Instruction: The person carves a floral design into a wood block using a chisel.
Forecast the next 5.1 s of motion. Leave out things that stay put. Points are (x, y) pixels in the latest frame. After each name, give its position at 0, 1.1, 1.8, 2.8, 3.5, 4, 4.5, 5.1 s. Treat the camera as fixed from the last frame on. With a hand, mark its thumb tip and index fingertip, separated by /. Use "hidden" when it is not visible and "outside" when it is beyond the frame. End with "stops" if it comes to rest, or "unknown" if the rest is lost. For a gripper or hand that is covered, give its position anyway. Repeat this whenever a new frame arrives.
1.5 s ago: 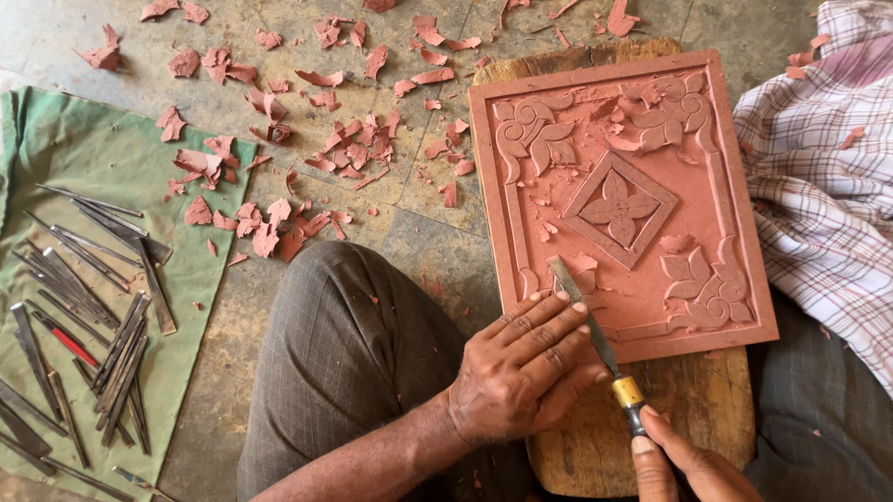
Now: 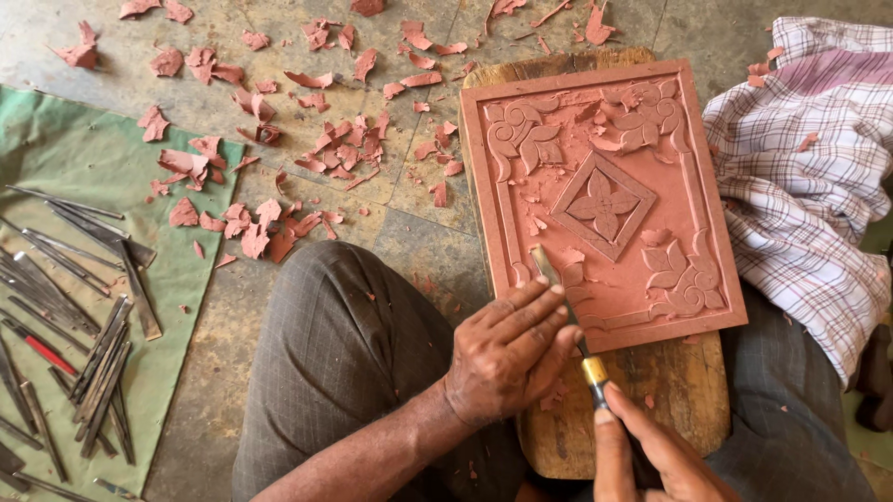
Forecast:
chisel with black handle and brass ferrule: (589, 358) (582, 357) (674, 368) (634, 355) (581, 427) (574, 420) (576, 413) (575, 409)
red carved floral wood block: (601, 206) (601, 206) (601, 206) (593, 218) (563, 257) stops
worn brown wooden support board: (614, 296) (614, 296) (614, 296) (609, 281) (582, 288) stops
left hand: (576, 332)/(566, 309) (566, 321)/(559, 306) (464, 135)/(417, 27) (483, 116)/(462, 113) (521, 341)/(403, 252) (532, 344)/(417, 248) (528, 338)/(417, 248) (527, 335)/(417, 249)
right hand: (604, 414)/(612, 388) (596, 422)/(607, 391) (655, 427)/(689, 402) (620, 411)/(644, 385) (601, 487)/(607, 460) (595, 474)/(598, 448) (596, 472)/(599, 444) (598, 464)/(599, 436)

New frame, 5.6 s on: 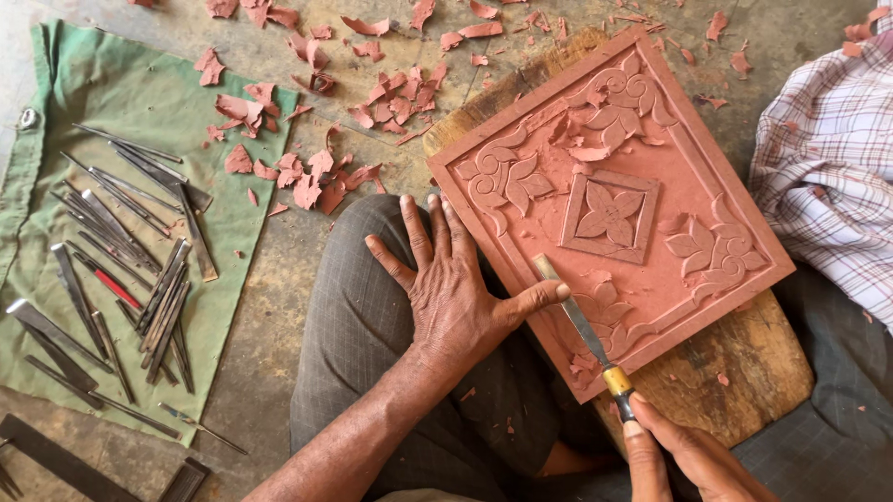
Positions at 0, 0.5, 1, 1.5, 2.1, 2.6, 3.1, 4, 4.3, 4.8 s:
chisel with black handle and brass ferrule: (610, 368) (598, 342) (609, 371) (591, 342) (582, 323) (698, 349) (736, 291) (603, 399) (562, 392) (564, 373)
red carved floral wood block: (610, 216) (608, 214) (609, 218) (604, 213) (598, 204) (604, 201) (575, 196) (580, 208) stops
worn brown wooden support board: (636, 262) (636, 262) (636, 262) (636, 262) (636, 262) (643, 258) (623, 234) (616, 245) stops
left hand: (562, 298)/(444, 205) (556, 284)/(440, 203) (562, 307)/(444, 203) (549, 282)/(441, 200) (538, 265)/(420, 192) (451, 103)/(398, 60) (425, 162)/(394, 153) (488, 268)/(374, 158) (550, 304)/(413, 176) (547, 305)/(412, 173)
right hand: (632, 430)/(640, 400) (628, 408)/(633, 380) (633, 424)/(635, 399) (619, 403)/(626, 376) (613, 396)/(624, 364) (676, 408)/(703, 383) (717, 342)/(739, 324) (609, 434)/(624, 417) (564, 453)/(570, 432) (565, 436)/(581, 409)

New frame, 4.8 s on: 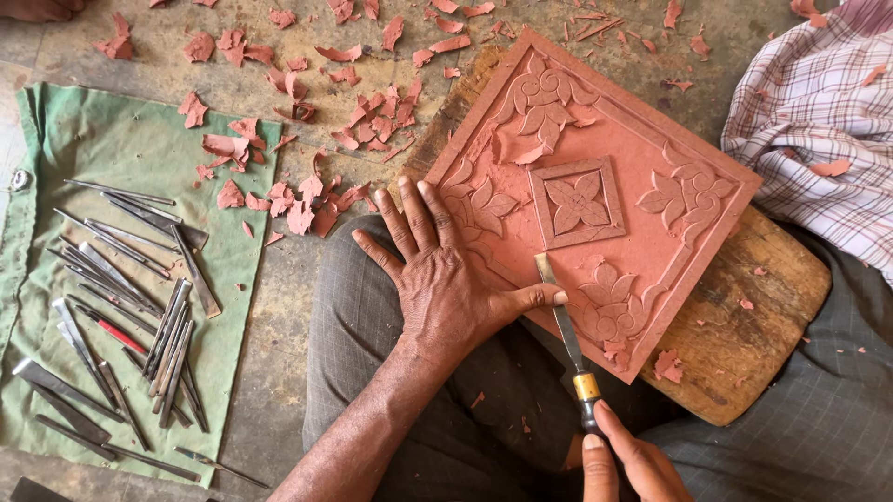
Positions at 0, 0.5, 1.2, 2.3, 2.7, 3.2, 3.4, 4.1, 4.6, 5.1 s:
chisel with black handle and brass ferrule: (582, 374) (580, 358) (576, 343) (574, 355) (573, 358) (581, 362) (580, 363) (573, 336) (584, 355) (574, 329)
left hand: (559, 303)/(417, 186) (555, 289)/(414, 185) (553, 280)/(411, 185) (548, 288)/(412, 185) (545, 294)/(412, 183) (552, 295)/(406, 183) (555, 295)/(406, 180) (546, 267)/(403, 179) (555, 286)/(404, 173) (550, 265)/(402, 172)
right hand: (591, 439)/(604, 409) (593, 422)/(599, 390) (587, 399)/(597, 370) (586, 413)/(593, 383) (586, 420)/(594, 391) (591, 426)/(602, 395) (592, 426)/(601, 397) (587, 388)/(597, 360) (597, 416)/(606, 387) (590, 392)/(598, 362)

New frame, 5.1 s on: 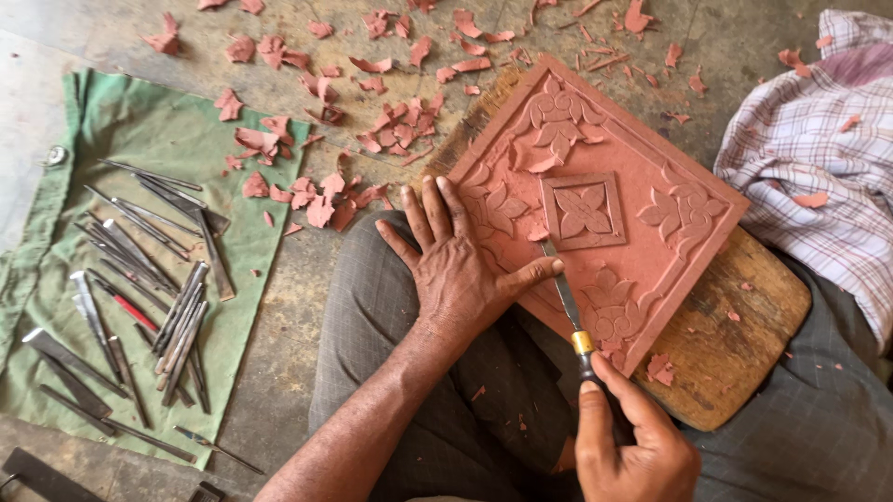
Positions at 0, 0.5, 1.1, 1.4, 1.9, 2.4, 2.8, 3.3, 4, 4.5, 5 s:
chisel with black handle and brass ferrule: (579, 332) (578, 330) (582, 316) (578, 292) (579, 343) (573, 328) (568, 306) (564, 332) (560, 309) (551, 330) (548, 330)
left hand: (559, 272)/(432, 180) (560, 271)/(432, 182) (561, 261)/(435, 179) (560, 260)/(438, 183) (545, 280)/(417, 176) (548, 270)/(421, 172) (544, 251)/(420, 172) (542, 274)/(424, 172) (537, 253)/(425, 170) (533, 271)/(426, 168) (532, 272)/(429, 170)
right hand: (591, 390)/(600, 363) (591, 384)/(600, 357) (596, 360)/(605, 338) (593, 336)/(599, 314) (589, 404)/(599, 376) (584, 380)/(591, 355) (582, 348)/(589, 322) (574, 385)/(582, 358) (571, 356)/(578, 332) (560, 381)/(570, 355) (555, 379)/(566, 352)

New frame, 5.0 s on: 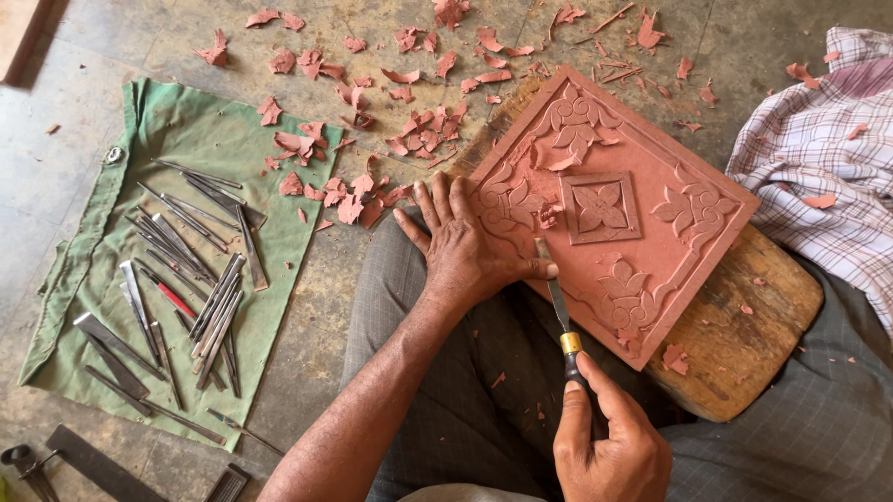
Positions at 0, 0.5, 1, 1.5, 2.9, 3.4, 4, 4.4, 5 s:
chisel with black handle and brass ferrule: (568, 333) (567, 328) (561, 315) (560, 304) (571, 310) (581, 319) (586, 306) (640, 270) (578, 320)
left hand: (551, 278)/(453, 177) (552, 272)/(453, 174) (550, 259)/(451, 177) (513, 217)/(447, 173) (554, 262)/(444, 176) (558, 263)/(442, 175) (554, 253)/(438, 172) (557, 253)/(452, 175) (552, 265)/(434, 185)
right hand: (574, 382)/(585, 356) (577, 373)/(588, 348) (570, 358)/(579, 335) (569, 350)/(578, 316) (584, 357)/(587, 332) (591, 364)/(598, 340) (604, 353)/(608, 325) (681, 340)/(684, 296) (593, 366)/(593, 341)

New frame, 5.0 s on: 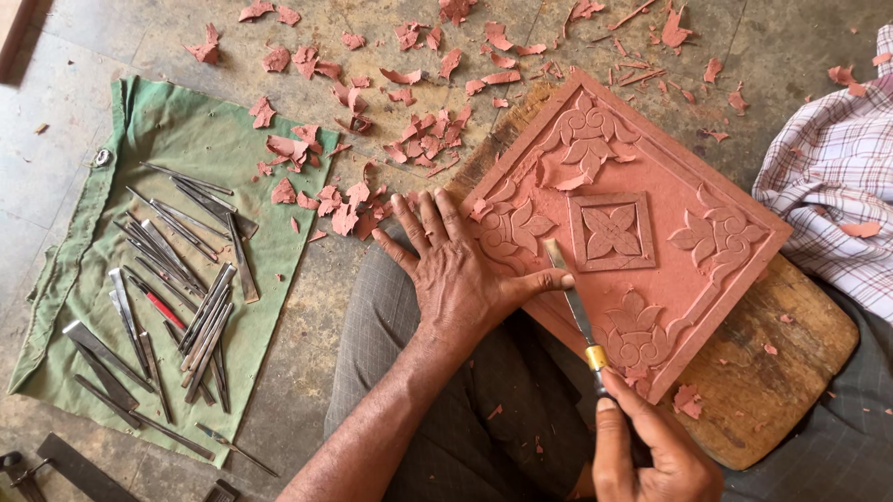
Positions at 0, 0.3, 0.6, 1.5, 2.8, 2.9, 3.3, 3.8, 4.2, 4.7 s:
chisel with black handle and brass ferrule: (592, 347) (608, 332) (650, 327) (592, 356) (587, 341) (584, 335) (590, 358) (590, 346) (590, 339) (590, 328)
left hand: (563, 284)/(434, 192) (565, 275)/(434, 192) (565, 291)/(438, 188) (568, 293)/(438, 184) (563, 279)/(434, 183) (562, 273)/(433, 182) (569, 288)/(435, 181) (567, 278)/(432, 182) (566, 275)/(432, 183) (571, 261)/(430, 178)
right hand: (607, 400)/(608, 373) (636, 385)/(635, 352) (674, 403)/(685, 368) (600, 412)/(605, 382) (595, 390)/(601, 362) (596, 387)/(601, 359) (596, 415)/(603, 386) (595, 405)/(601, 379) (597, 390)/(605, 361) (600, 380)/(606, 354)

